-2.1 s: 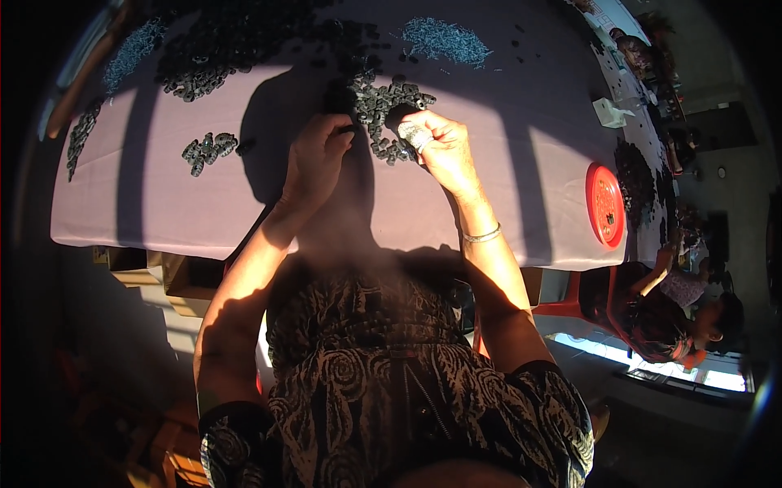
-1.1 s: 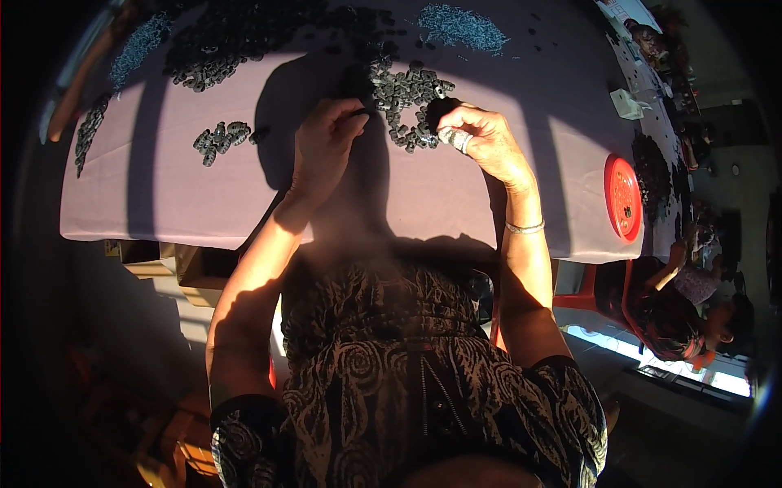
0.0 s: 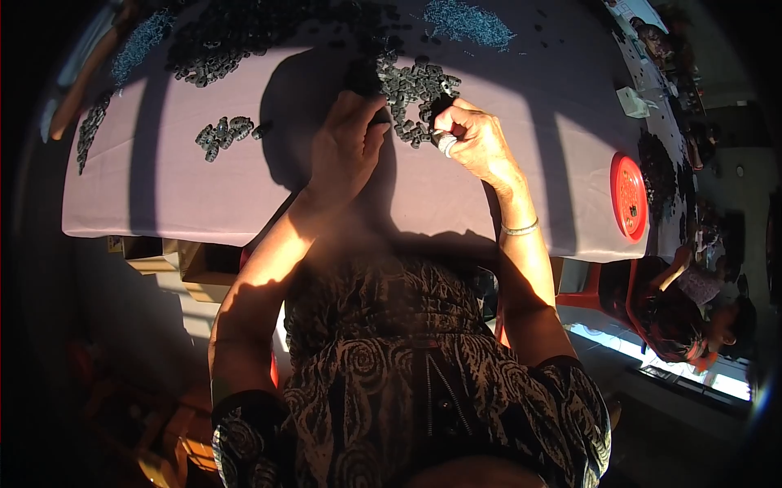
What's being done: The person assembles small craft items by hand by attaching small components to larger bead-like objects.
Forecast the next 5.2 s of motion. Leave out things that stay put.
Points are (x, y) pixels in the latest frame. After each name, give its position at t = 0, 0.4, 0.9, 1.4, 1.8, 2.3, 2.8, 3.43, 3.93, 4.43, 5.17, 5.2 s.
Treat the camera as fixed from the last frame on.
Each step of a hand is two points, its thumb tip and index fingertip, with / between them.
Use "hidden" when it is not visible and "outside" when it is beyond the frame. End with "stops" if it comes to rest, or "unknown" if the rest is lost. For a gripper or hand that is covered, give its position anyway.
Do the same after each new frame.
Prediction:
small black plastic buckle: (382, 118) (436, 116) (435, 111) (437, 108) (435, 108) (431, 109) (426, 104) (421, 109) (407, 89) hidden hidden hidden
left hand: (382, 130)/(389, 106) (430, 121)/(432, 109) (430, 118)/(431, 106) (428, 115)/(434, 108) (426, 115)/(431, 106) (420, 109)/(429, 107) (416, 107)/(426, 103) (416, 113)/(424, 112) (411, 95)/(408, 92) (351, 97)/(354, 89) (386, 132)/(390, 116) (385, 132)/(389, 116)
right hand: (444, 137)/(444, 131) (441, 124)/(445, 118) (440, 116)/(444, 110) (454, 101)/(448, 98) (446, 100)/(438, 122) (444, 104)/(439, 113) (446, 110)/(445, 114) (421, 124)/(434, 132) (449, 113)/(449, 117) (456, 116)/(458, 115) (455, 118)/(449, 115) (452, 120)/(447, 116)

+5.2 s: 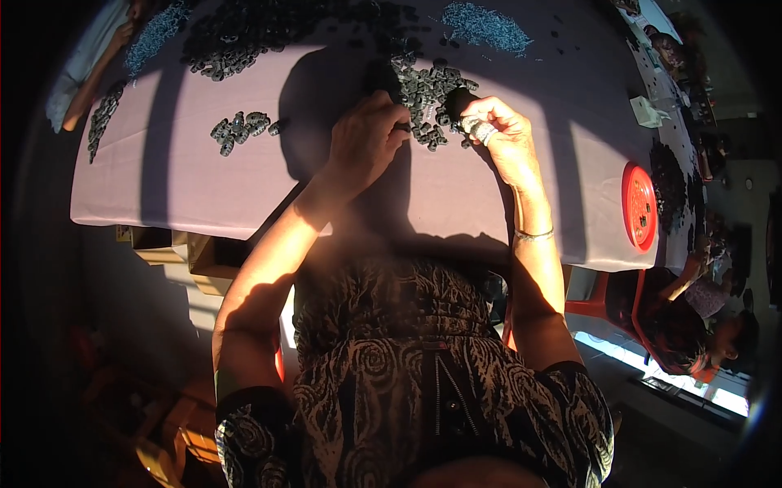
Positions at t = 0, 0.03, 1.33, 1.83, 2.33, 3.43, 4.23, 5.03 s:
small black plastic buckle: (402, 127) (402, 127) (423, 128) (417, 131) (420, 136) (412, 136) (379, 104) (404, 117)
left hand: (402, 133)/(406, 117) (402, 133)/(406, 117) (419, 135)/(420, 124) (413, 139)/(414, 129) (412, 141)/(413, 137) (413, 144)/(411, 132) (386, 110)/(381, 101) (408, 125)/(405, 111)
right hand: (471, 122)/(465, 118) (469, 123)/(464, 119) (440, 136)/(433, 119) (444, 120)/(447, 114) (442, 122)/(445, 118) (447, 120)/(451, 120) (511, 103)/(507, 97) (468, 144)/(469, 137)

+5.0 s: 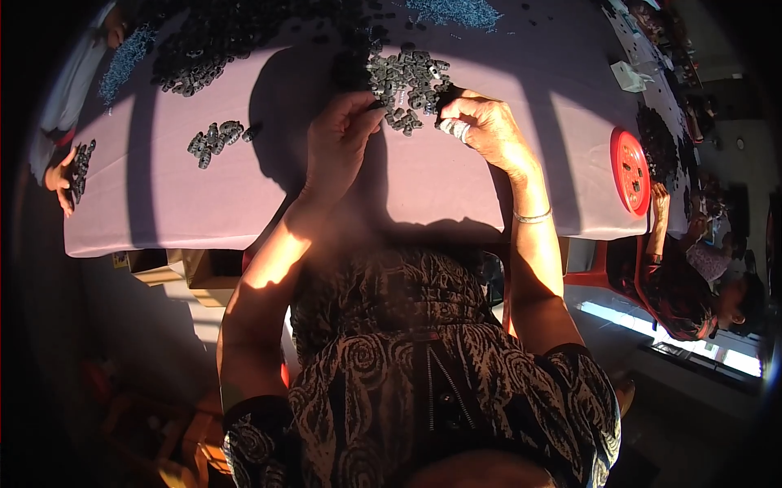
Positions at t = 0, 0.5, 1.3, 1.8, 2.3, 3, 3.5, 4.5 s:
small black plastic buckle: (378, 105) (396, 114) (407, 123) (409, 128) (399, 119) (417, 132) (349, 92) hidden
left hand: (382, 113)/(378, 99) (394, 123)/(396, 107) (401, 132)/(408, 123) (400, 133)/(403, 131) (396, 128)/(402, 121) (413, 140)/(417, 124) (346, 104)/(343, 87) (377, 114)/(374, 110)
right hand: (447, 125)/(447, 118) (443, 128)/(445, 123) (426, 123)/(421, 113) (421, 128)/(422, 120) (411, 127)/(413, 117) (435, 110)/(435, 150) (477, 80)/(452, 112) (421, 106)/(427, 100)

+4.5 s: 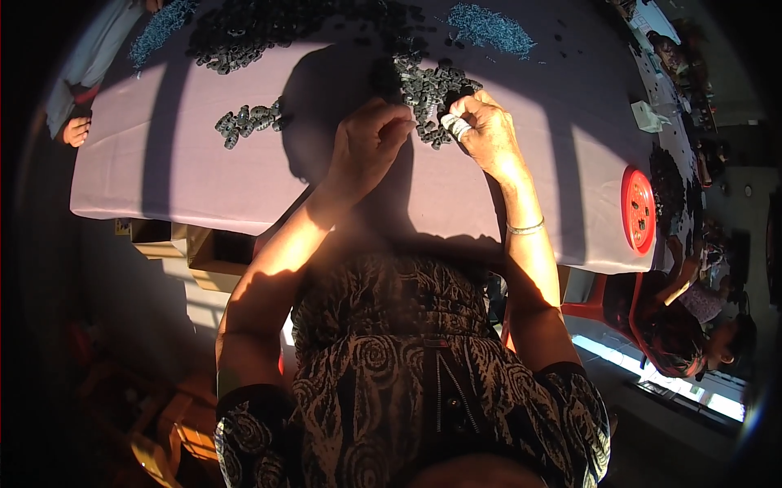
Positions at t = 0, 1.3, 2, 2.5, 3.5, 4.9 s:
left hand: (409, 123)/(406, 119) (416, 132)/(416, 118) (409, 123)/(414, 110) (412, 133)/(416, 120) (418, 140)/(419, 128) (400, 117)/(401, 104)
right hand: (450, 122)/(457, 117) (427, 132)/(433, 101) (472, 141)/(475, 135) (469, 146)/(471, 140) (447, 139)/(448, 130) (452, 107)/(449, 94)

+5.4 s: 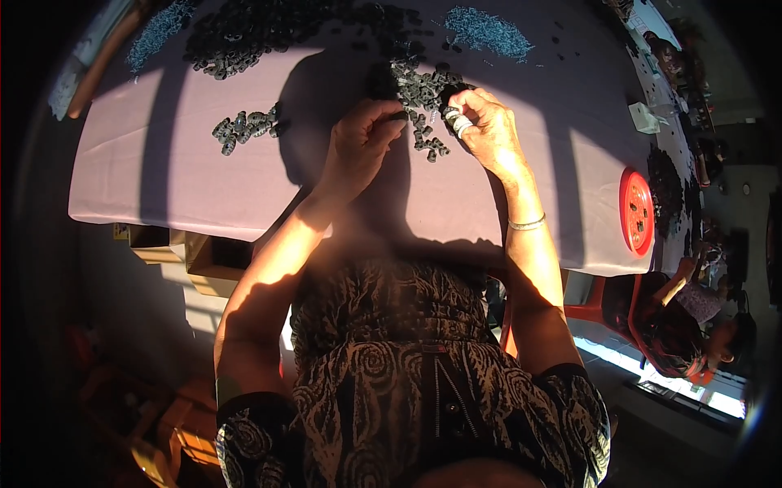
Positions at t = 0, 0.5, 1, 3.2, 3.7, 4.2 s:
small black plastic buckle: (400, 116) (400, 117) (403, 116) (426, 132) (427, 137) (419, 131)
left hand: (400, 124)/(402, 112) (402, 124)/(403, 112) (402, 126)/(403, 112) (417, 139)/(425, 129) stops
right hand: (453, 115)/(457, 112) (464, 117)/(465, 109) (467, 153)/(469, 149) (445, 130)/(440, 123) (441, 137)/(437, 132) (432, 139)/(432, 130)

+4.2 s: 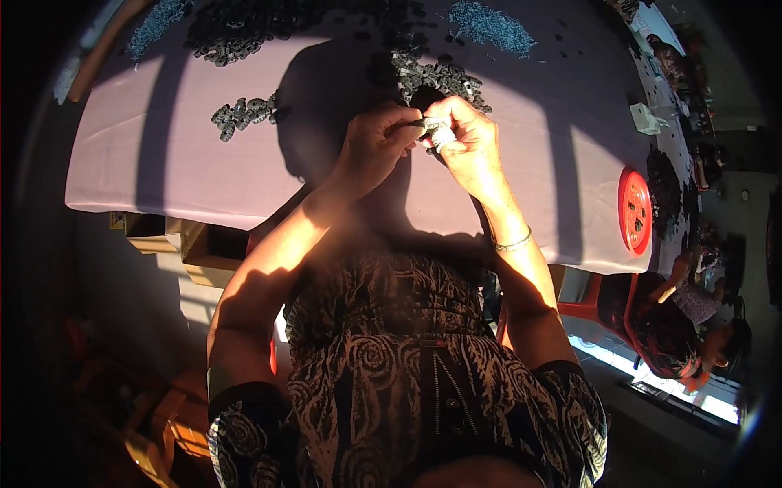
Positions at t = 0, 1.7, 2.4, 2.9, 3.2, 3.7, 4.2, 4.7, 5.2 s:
small bunch of black plastic buckles: (243, 115) (220, 121) (263, 82) (195, 190) hidden hidden hidden hidden hidden
small black plastic buckle: hidden hidden hidden hidden (466, 147) (459, 145) (437, 137) (420, 129) (410, 124)
left hand: (418, 130)/(423, 122) (287, 118)/(284, 103) (289, 103)/(285, 81) (202, 191)/(199, 183) (176, 230)/(172, 227) (366, 120)/(371, 109) (422, 145)/(433, 118) (416, 137)/(417, 124) (408, 131)/(406, 121)
right hand: (433, 132)/(433, 123) (441, 165)/(461, 177) (438, 176)/(457, 185) (476, 145)/(490, 151) (514, 143)/(520, 149) (464, 149)/(475, 147) (448, 146)/(451, 136) (461, 129)/(459, 122) (437, 109)/(439, 101)

